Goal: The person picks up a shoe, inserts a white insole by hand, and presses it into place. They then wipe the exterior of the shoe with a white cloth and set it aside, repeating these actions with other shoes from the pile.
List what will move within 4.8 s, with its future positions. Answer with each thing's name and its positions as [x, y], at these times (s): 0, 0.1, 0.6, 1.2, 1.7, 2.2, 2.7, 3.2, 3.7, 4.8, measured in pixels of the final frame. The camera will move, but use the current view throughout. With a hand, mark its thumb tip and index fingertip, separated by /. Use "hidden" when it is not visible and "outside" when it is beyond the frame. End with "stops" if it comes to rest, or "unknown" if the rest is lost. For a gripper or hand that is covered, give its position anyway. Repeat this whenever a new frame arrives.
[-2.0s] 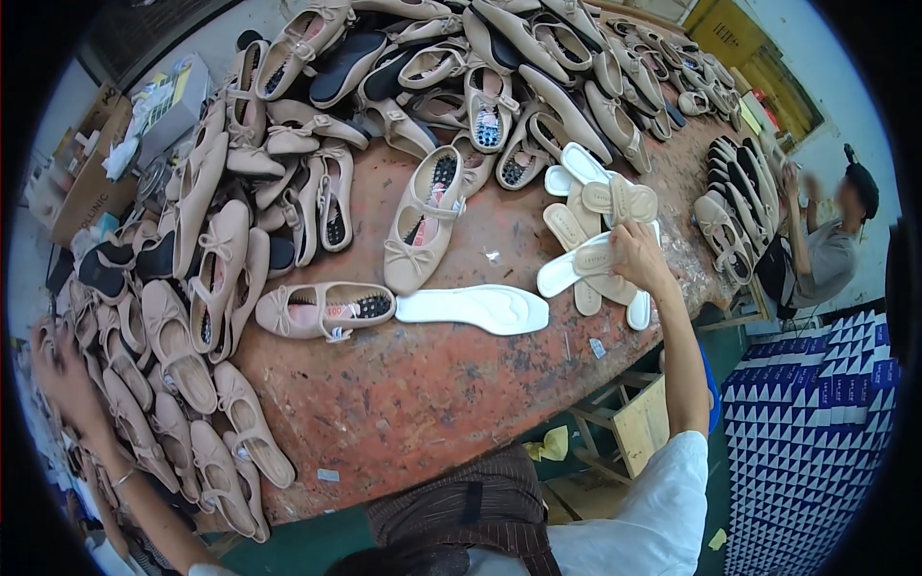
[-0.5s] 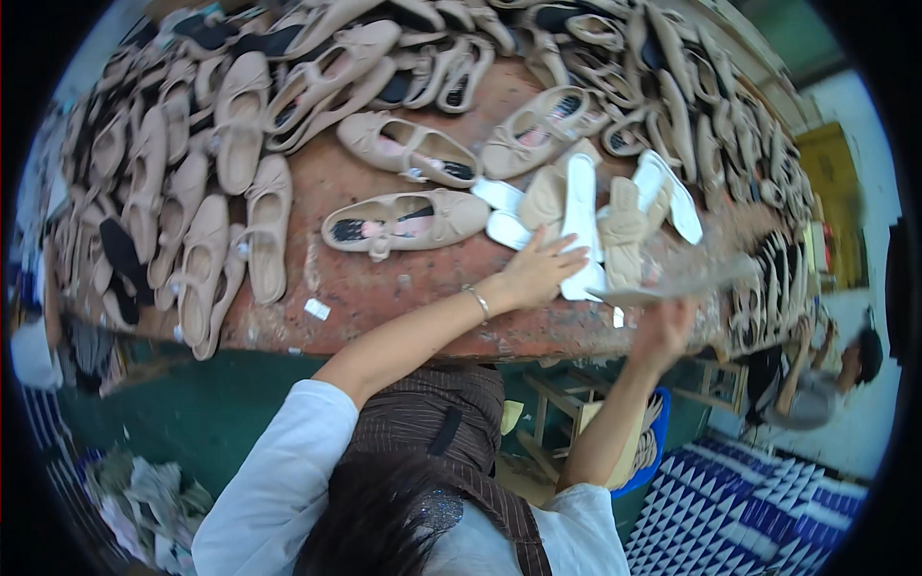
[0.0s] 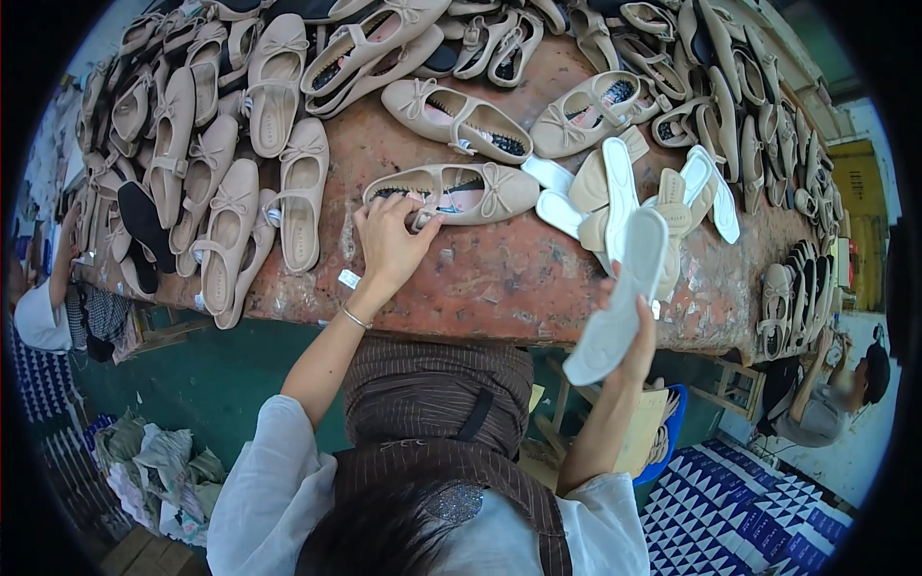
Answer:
beige strap shoe with bow: [451, 194] [446, 203] [427, 279] [432, 286] [433, 290] [437, 285] [450, 246] [455, 242] [463, 246] [209, 108]
beige and white insole: [619, 298] [594, 292] [494, 296] [429, 279] [432, 284] [435, 283] [438, 246] [440, 258] [440, 255] hidden
left hand: [435, 220]/[417, 208] [429, 232]/[416, 222] [398, 314]/[393, 304] [379, 301]/[347, 267] [363, 279]/[354, 272] [351, 269]/[352, 271] [453, 336]/[439, 326] [463, 345]/[465, 312] [465, 345]/[464, 311] [193, 189]/[183, 168]
right hand: [643, 296]/[620, 267] [618, 290]/[589, 262] [487, 315]/[468, 286] [416, 300]/[405, 283] [414, 305]/[402, 291] [429, 312]/[418, 294] [457, 247]/[465, 221] [438, 264]/[438, 224] [441, 262]/[436, 223] [614, 221]/[640, 204]

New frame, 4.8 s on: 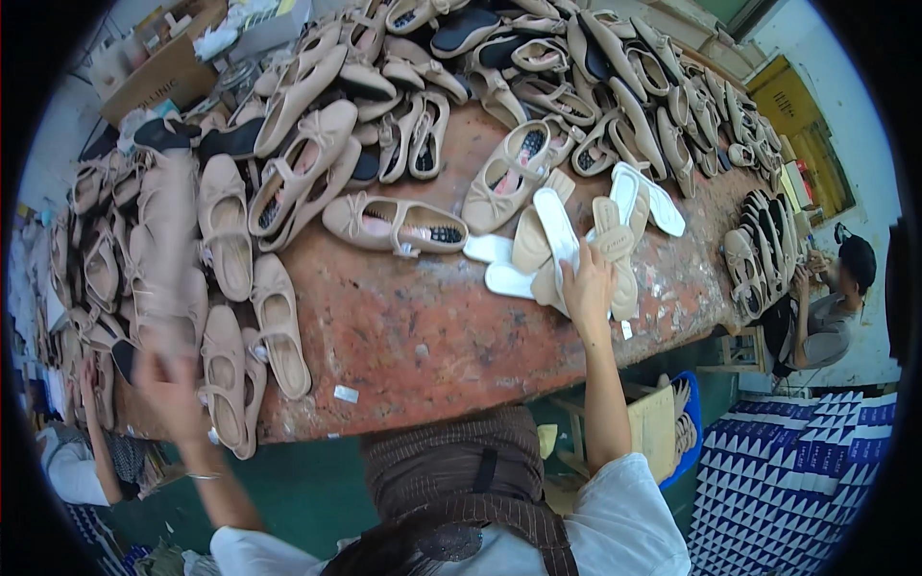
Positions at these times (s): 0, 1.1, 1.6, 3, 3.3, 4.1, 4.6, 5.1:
beige strap shoe with bow: [497, 95] [453, 207] [414, 372] [415, 371] [423, 353] [435, 341] [436, 337] [418, 323]
beige and white insole: hidden [572, 304] [485, 360] [430, 366] [427, 346] [434, 345] [436, 342] [416, 326]
beige and white insole: [560, 238] [490, 92] stops
left hand: [182, 343]/[167, 324] [422, 274]/[410, 247] [354, 411]/[329, 394] [348, 373]/[348, 371] [402, 407]/[395, 412] [465, 419]/[459, 393] [464, 422]/[460, 396] [431, 390]/[423, 370]
right hand: [562, 265]/[581, 241] [600, 299]/[558, 291] [478, 381]/[457, 369] [428, 393]/[413, 382] [443, 319]/[438, 301] [435, 346]/[430, 327] [427, 341]/[424, 311] [481, 324]/[471, 313]

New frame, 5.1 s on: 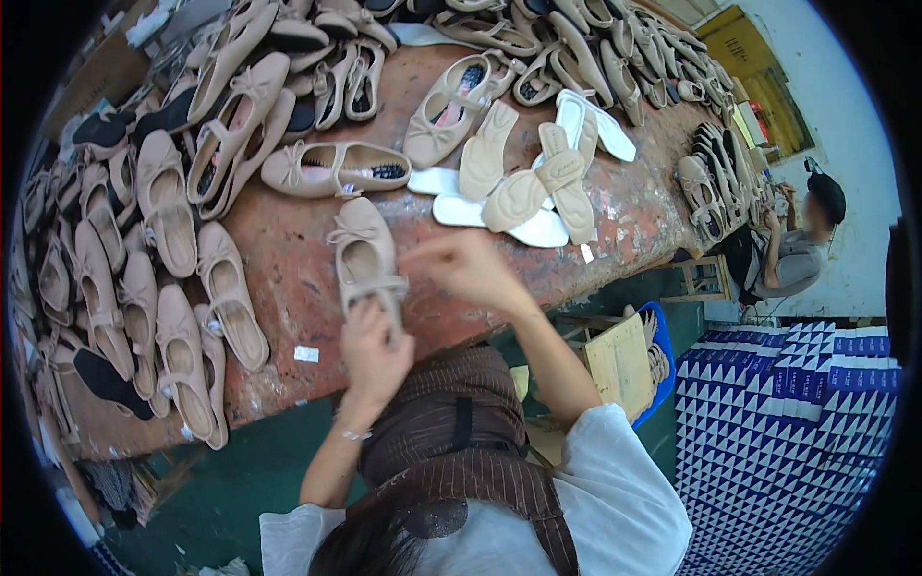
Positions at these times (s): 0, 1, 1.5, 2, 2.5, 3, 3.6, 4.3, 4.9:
beige strap shoe with bow: hidden hidden [320, 223] [356, 227] [358, 223] [367, 331] [374, 334] stops
beige and white insole: [533, 192] [541, 217] [555, 199] [605, 213] [522, 256] [433, 304] [370, 330] [360, 335] [356, 335]
beige and white insole: [487, 148] [487, 148] [487, 148] [463, 203] [466, 216] stops
left hand: [393, 337]/[382, 317] [384, 14]/outside [279, 214]/[287, 214] [491, 276]/[496, 230] [368, 277]/[355, 262] [317, 371]/[300, 356] [342, 372]/[294, 346] [345, 369]/[299, 345] [327, 350]/[303, 349]
right hand: [435, 259]/[423, 250] [560, 205]/[561, 191] [578, 194]/[571, 185] [624, 204]/[613, 180] [554, 219]/[516, 207] [438, 326]/[417, 309] [368, 356]/[354, 345] [361, 351]/[353, 346] [358, 345]/[345, 349]

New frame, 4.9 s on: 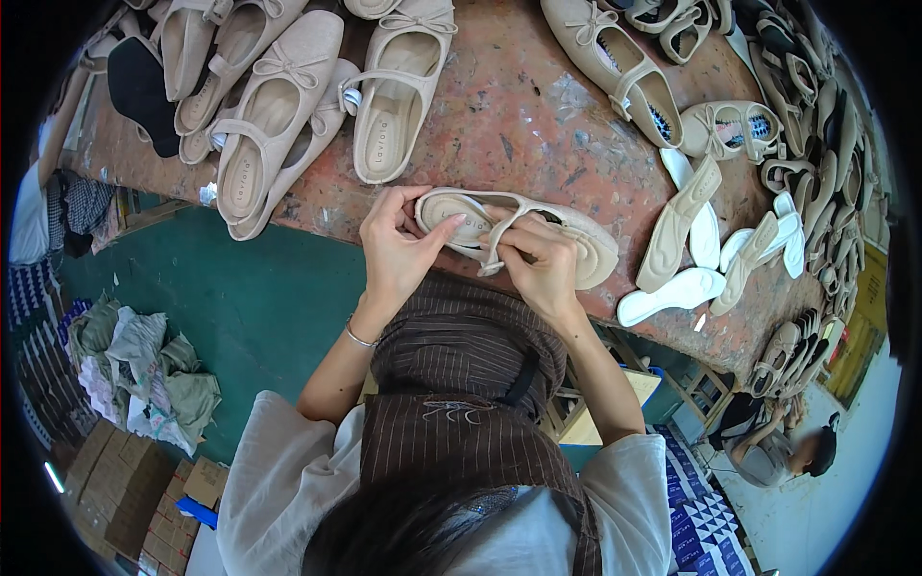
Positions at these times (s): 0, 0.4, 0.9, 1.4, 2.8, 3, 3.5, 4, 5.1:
beige strap shoe with bow: [511, 233] [512, 234] [512, 238] [522, 179] [523, 162] [529, 161] stops
beige and white insole: [519, 236] [520, 238] [524, 242] [531, 182] [521, 203] [526, 206] [527, 184] [523, 182] [532, 176]
left hand: [458, 217]/[428, 193] [456, 213]/[429, 196] [429, 191]/[424, 194] [460, 243]/[445, 246] [528, 269]/[531, 220] [535, 264]/[539, 219] [552, 261]/[548, 209] [530, 273]/[532, 233] [520, 272]/[527, 240]
right hand: [498, 240]/[485, 234] [491, 243]/[486, 237] [479, 262]/[450, 234] [575, 230]/[617, 197] [523, 234]/[535, 190] [525, 237]/[527, 188] [544, 202]/[528, 174] [517, 190]/[530, 150] [519, 178]/[538, 137]

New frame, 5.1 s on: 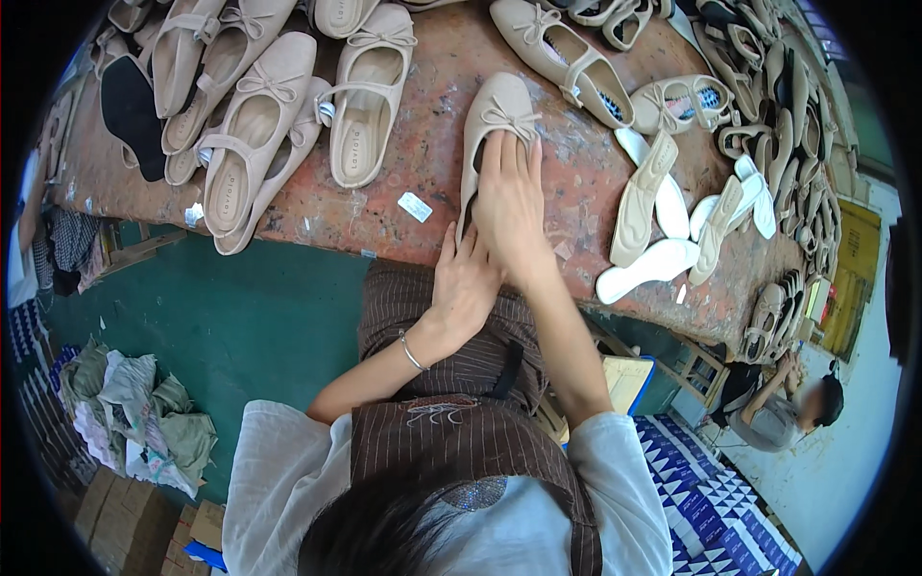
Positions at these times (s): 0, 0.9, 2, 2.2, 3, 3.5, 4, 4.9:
beige strap shoe with bow: [498, 161] [458, 89] hidden hidden hidden hidden hidden hidden
beige strap shoe with bow: hidden [754, 83] [770, 107] [790, 150] [490, 222] [478, 215] [478, 219] [540, 225]
beige and white insole: [644, 199] [653, 181] [717, 278] [704, 276] [513, 226] [485, 219] [484, 225] [532, 219]
left hand: [496, 265]/[500, 234] [401, 178]/[392, 139] [732, 84]/[733, 77] [692, 99]/[703, 96] [416, 237]/[382, 191] [417, 235]/[388, 193] [406, 210]/[390, 202] [471, 264]/[452, 270]
right hand: [485, 173]/[499, 133] [602, 182]/[630, 167] [747, 309]/[744, 262] [737, 290]/[726, 244] [475, 241]/[465, 231] [446, 232]/[431, 218] [450, 241]/[432, 223] [553, 155]/[569, 146]

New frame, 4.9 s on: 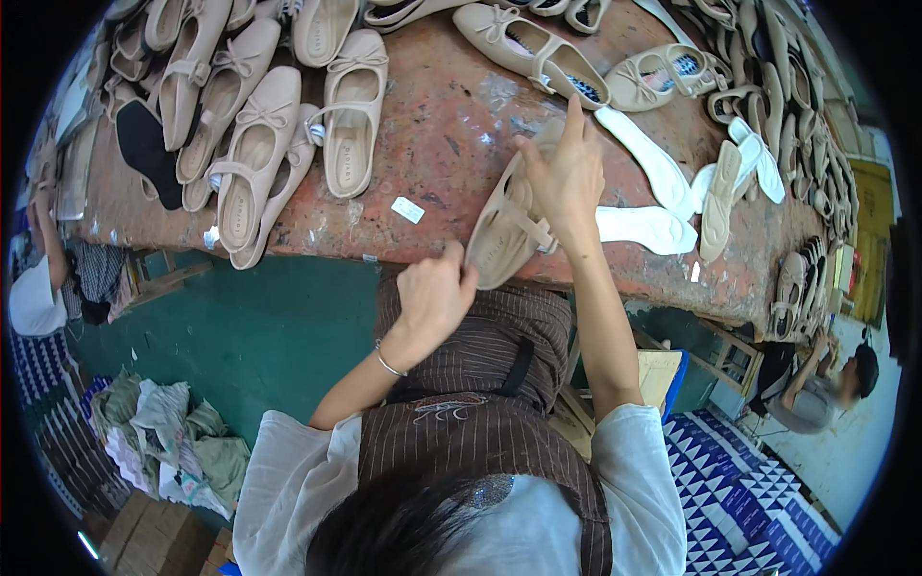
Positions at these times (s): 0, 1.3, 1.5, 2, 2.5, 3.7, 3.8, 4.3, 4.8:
beige strap shoe with bow: [516, 206] [531, 185] [531, 185] [531, 186] [533, 185] hidden hidden hidden hidden
beige strap shoe with bow: outside outside outside outside outside outside outside [679, 4] [520, 206]
beige and white insole: [641, 228] [641, 228] [641, 228] [641, 228] [641, 228] [653, 225] [669, 231] [678, 253] [607, 250]
left hand: [470, 260]/[452, 268] [521, 296]/[529, 257] [527, 293]/[535, 255] [520, 291]/[529, 257] [519, 295]/[532, 261] outside outside outside [440, 225]/[429, 195]
right hand: [531, 143]/[547, 133] [521, 206]/[517, 173] [514, 221]/[522, 184] [526, 192]/[533, 169] [521, 191]/[531, 156] [650, 239]/[650, 226] [666, 244]/[663, 232] [689, 265]/[657, 241] [585, 271]/[595, 228]

